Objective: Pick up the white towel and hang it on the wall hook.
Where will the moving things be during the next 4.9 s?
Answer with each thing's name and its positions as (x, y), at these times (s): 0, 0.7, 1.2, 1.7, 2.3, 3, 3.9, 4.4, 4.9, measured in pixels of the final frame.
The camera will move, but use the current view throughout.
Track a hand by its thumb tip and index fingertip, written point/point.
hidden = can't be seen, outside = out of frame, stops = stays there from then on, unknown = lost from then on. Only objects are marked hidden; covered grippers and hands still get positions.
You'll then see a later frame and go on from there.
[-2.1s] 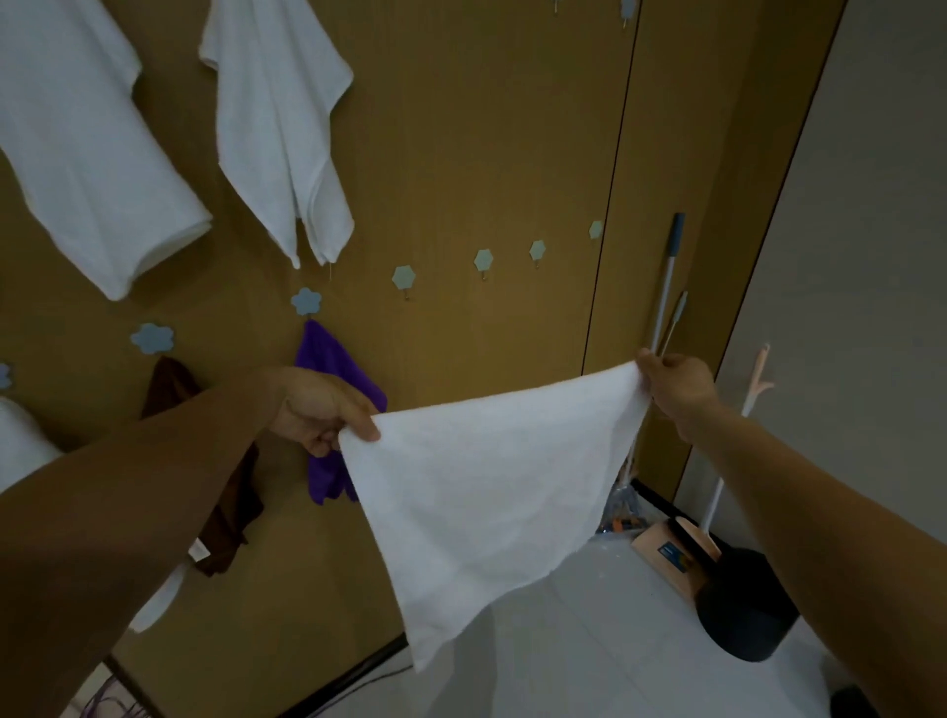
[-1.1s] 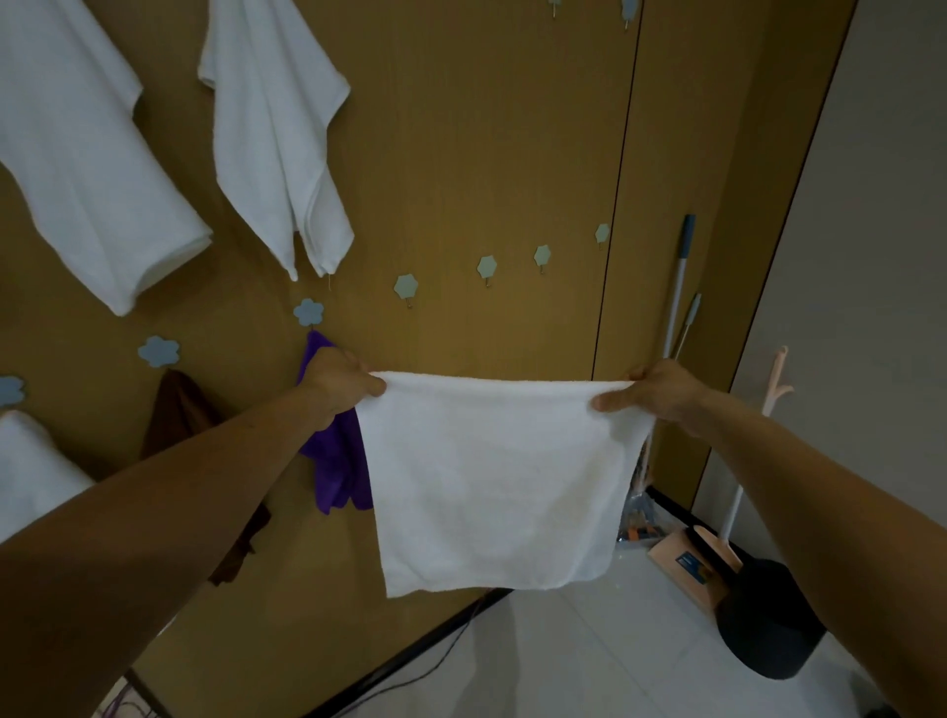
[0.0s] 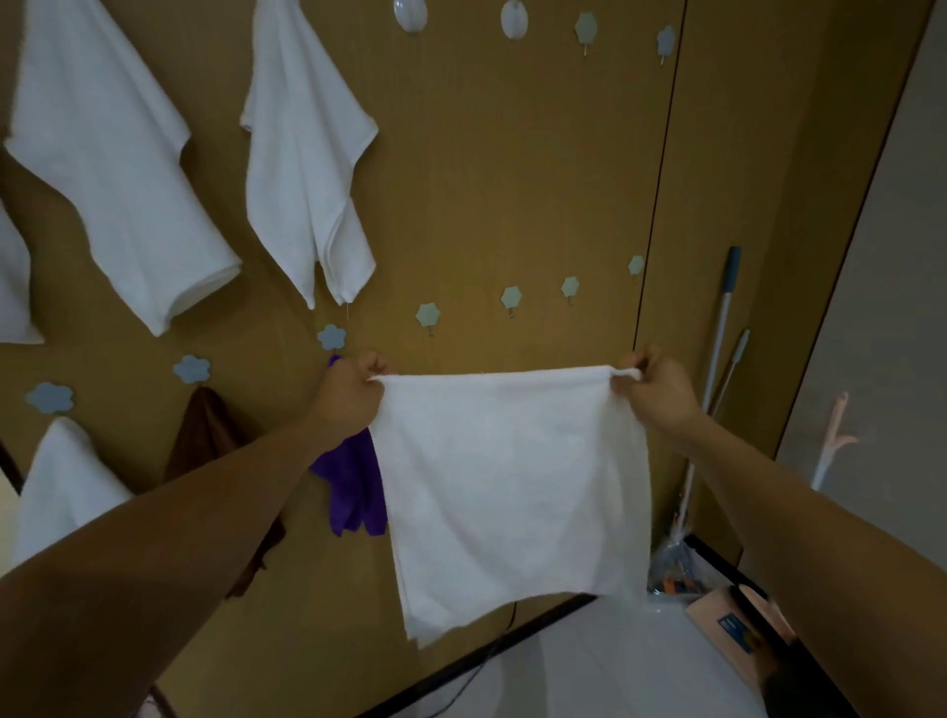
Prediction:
white towel: (512, 489) (464, 357) (461, 261) (436, 185) (423, 160) (428, 156) (433, 180) (439, 172) (437, 172)
left hand: (366, 386)/(387, 382) (447, 252)/(433, 263) (440, 141)/(423, 159) (404, 8)/(398, 42) outside/(356, 1) (404, 14)/(395, 25) (421, 113)/(403, 105) (415, 53)/(401, 54) (423, 82)/(387, 47)
right hand: (616, 375)/(621, 371) (502, 228)/(523, 242) (465, 153)/(478, 163) (446, 23)/(456, 35) outside (432, 23)/(427, 31) (460, 162)/(451, 169) (440, 64)/(448, 58) (449, 93)/(454, 96)

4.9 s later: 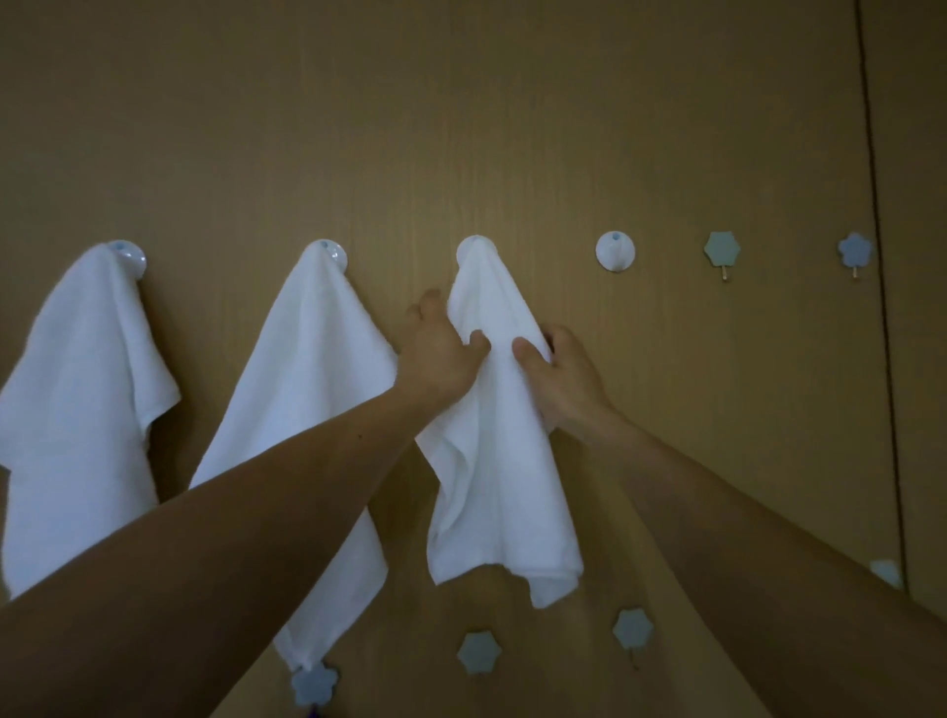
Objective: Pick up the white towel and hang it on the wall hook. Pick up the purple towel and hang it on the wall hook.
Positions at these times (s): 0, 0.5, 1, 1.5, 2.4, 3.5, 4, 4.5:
white towel: (497, 437) (461, 454) stops
left hand: (479, 328)/(439, 293) (534, 522)/(538, 454) unknown
right hand: (516, 338)/(531, 337) (602, 587)/(650, 523) unknown

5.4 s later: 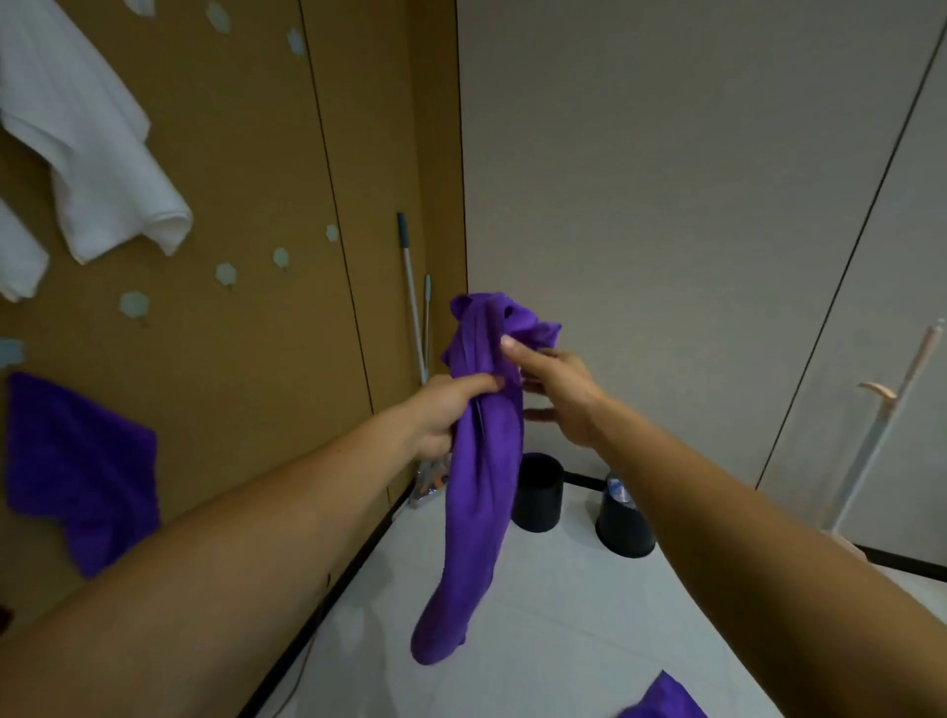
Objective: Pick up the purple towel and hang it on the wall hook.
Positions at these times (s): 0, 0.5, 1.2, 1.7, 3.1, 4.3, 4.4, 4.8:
purple towel: (482, 466) (425, 514) (315, 533) (274, 477) (309, 481) (310, 497) (311, 492) (302, 473)
left hand: (506, 387)/(510, 390) (383, 445)/(400, 438) (198, 479)/(195, 492) (198, 390)/(207, 402) (183, 401)/(191, 395) (214, 469)/(207, 457) (209, 457)/(203, 455) (169, 441)/(178, 455)
right hand: (497, 344)/(505, 355) (470, 394)/(469, 410) (427, 346)/(419, 368) (452, 387)/(450, 412) (429, 408)/(437, 414) (392, 424)/(409, 409) (391, 414)/(411, 407) (364, 374)/(380, 387)

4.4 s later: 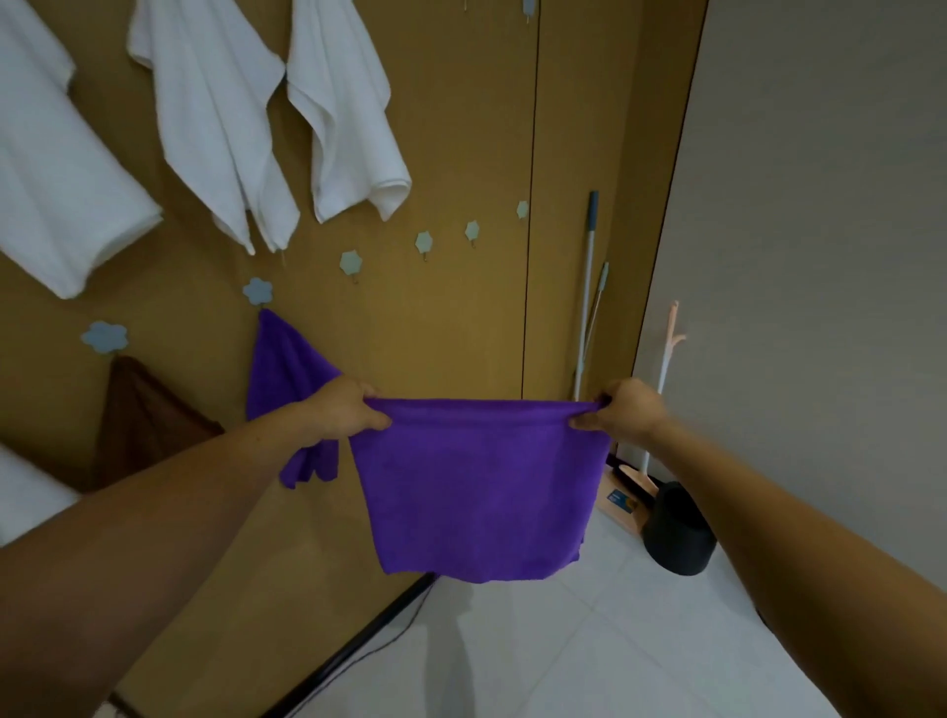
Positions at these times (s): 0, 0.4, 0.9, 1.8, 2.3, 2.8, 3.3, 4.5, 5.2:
purple towel: (478, 486) (469, 438) (357, 307) (418, 271) (404, 258) (406, 267) (412, 265) (408, 278) (406, 288)
left hand: (393, 423)/(388, 419) (363, 398)/(367, 413) (326, 327)/(352, 322) (346, 296)/(349, 309) (334, 265)/(327, 283) (348, 304)/(353, 315) (373, 304)/(350, 287) (348, 321)/(341, 320) (365, 340)/(340, 336)
right hand: (570, 422)/(593, 418) (547, 371)/(561, 388) (438, 317)/(430, 312) (372, 293)/(370, 294) (363, 259)/(366, 265) (364, 292)/(384, 303) (372, 306)/(361, 287) (368, 317)/(363, 293) (384, 333)/(383, 327)

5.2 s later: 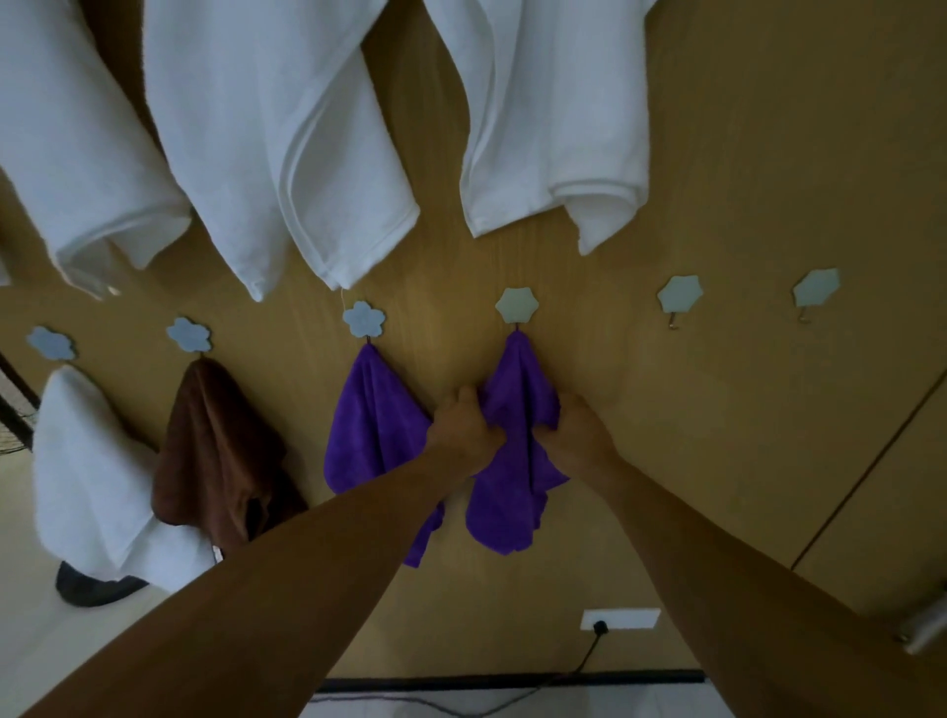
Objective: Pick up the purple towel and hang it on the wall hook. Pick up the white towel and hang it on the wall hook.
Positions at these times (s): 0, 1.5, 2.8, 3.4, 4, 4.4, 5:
purple towel: (515, 444) hidden hidden hidden (457, 525) stops

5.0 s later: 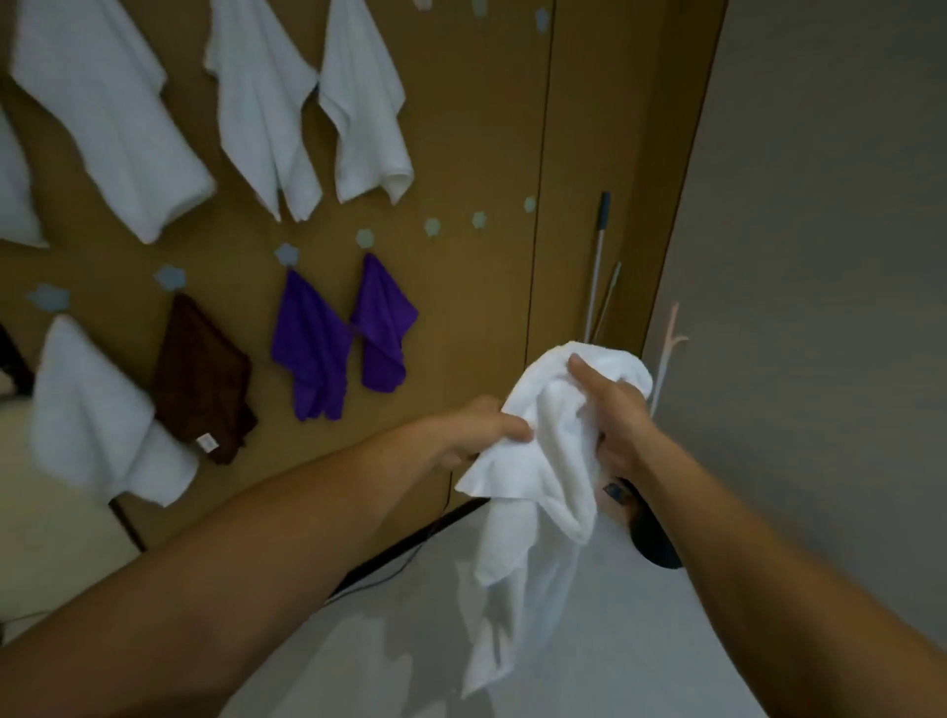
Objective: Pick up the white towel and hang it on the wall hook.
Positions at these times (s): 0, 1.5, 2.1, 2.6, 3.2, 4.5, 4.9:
white towel: (540, 489) (374, 489) (420, 460) (418, 481) (443, 474) (510, 474) (530, 450)
left hand: (536, 439)/(533, 433) (293, 400)/(306, 408) (288, 345)/(293, 378) (326, 368)/(323, 385) (327, 367)/(336, 361) (376, 363)/(369, 390) (385, 350)/(385, 358)
right hand: (566, 354)/(569, 382) (502, 349)/(509, 358) (546, 356)/(558, 364) (554, 360)/(574, 370) (579, 377)/(594, 393) (629, 377)/(641, 387) (636, 365)/(647, 369)

